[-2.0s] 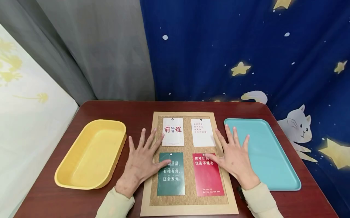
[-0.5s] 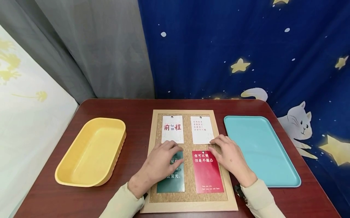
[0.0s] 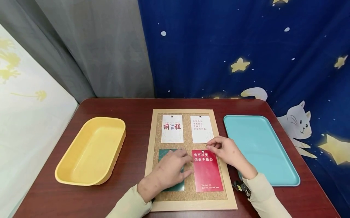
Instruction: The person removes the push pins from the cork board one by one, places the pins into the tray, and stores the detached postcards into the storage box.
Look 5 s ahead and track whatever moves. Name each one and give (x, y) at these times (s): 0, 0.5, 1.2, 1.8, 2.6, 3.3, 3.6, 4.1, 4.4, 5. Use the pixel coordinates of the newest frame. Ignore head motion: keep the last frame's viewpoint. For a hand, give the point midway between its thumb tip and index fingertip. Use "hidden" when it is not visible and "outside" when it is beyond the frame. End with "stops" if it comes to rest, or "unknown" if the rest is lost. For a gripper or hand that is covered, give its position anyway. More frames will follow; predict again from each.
small push pin: (203, 151) (203, 151) (203, 152) (202, 152) (203, 151) (203, 151) (203, 151) (203, 150) (204, 149) (209, 144)
left hand: (191, 168) (198, 176) (201, 178) stops

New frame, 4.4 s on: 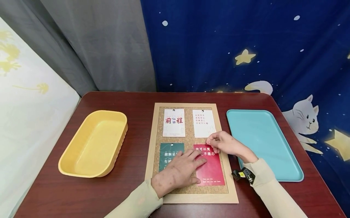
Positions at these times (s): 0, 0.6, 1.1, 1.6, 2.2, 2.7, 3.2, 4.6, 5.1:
small push pin: (206, 144) (211, 138) (220, 133) (228, 132) (236, 131) (240, 133) stops
left hand: (201, 172) (201, 173) (201, 172) (201, 172) (201, 172) (201, 172) (201, 172) (198, 156) (197, 155)
right hand: (205, 145) (210, 139) (219, 133) (226, 132) (234, 131) (239, 133) stops

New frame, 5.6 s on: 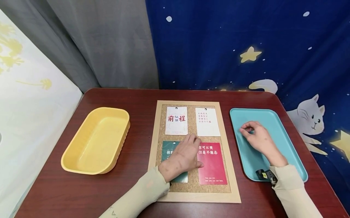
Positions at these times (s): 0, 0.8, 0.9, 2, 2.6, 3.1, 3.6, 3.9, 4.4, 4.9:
red postcard: (211, 163) (212, 162) (211, 162) (209, 159) (197, 151) (183, 139) (170, 134) (163, 131) (151, 127) (140, 126)
left hand: (200, 153) (200, 153) (200, 153) (200, 146) (188, 137) (170, 128) (156, 123) (149, 121) (137, 117) (124, 115)
right hand: (239, 130) (227, 130) (227, 130) (220, 134) stops

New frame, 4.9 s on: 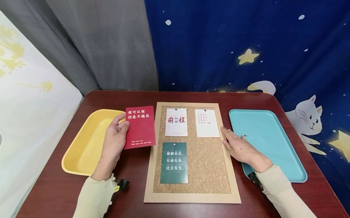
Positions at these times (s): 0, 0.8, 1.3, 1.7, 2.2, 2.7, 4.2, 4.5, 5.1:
red postcard: (140, 127) (125, 127) (110, 128) (104, 130) (102, 135) (105, 139) (109, 141) stops
left hand: (124, 117) (108, 118) (92, 119) (85, 122) (86, 125) (91, 128) (96, 135) (96, 136) (95, 133)

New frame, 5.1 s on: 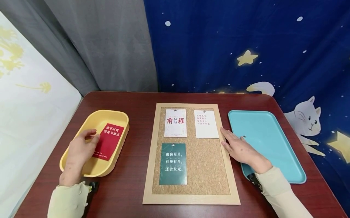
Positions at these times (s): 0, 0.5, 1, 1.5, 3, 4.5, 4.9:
left hand: (93, 133) (94, 130) (106, 132) (132, 143) (162, 167) (164, 169) unknown
right hand: (219, 136) (219, 136) (219, 135) (212, 135) (190, 142) (174, 145) (173, 146)

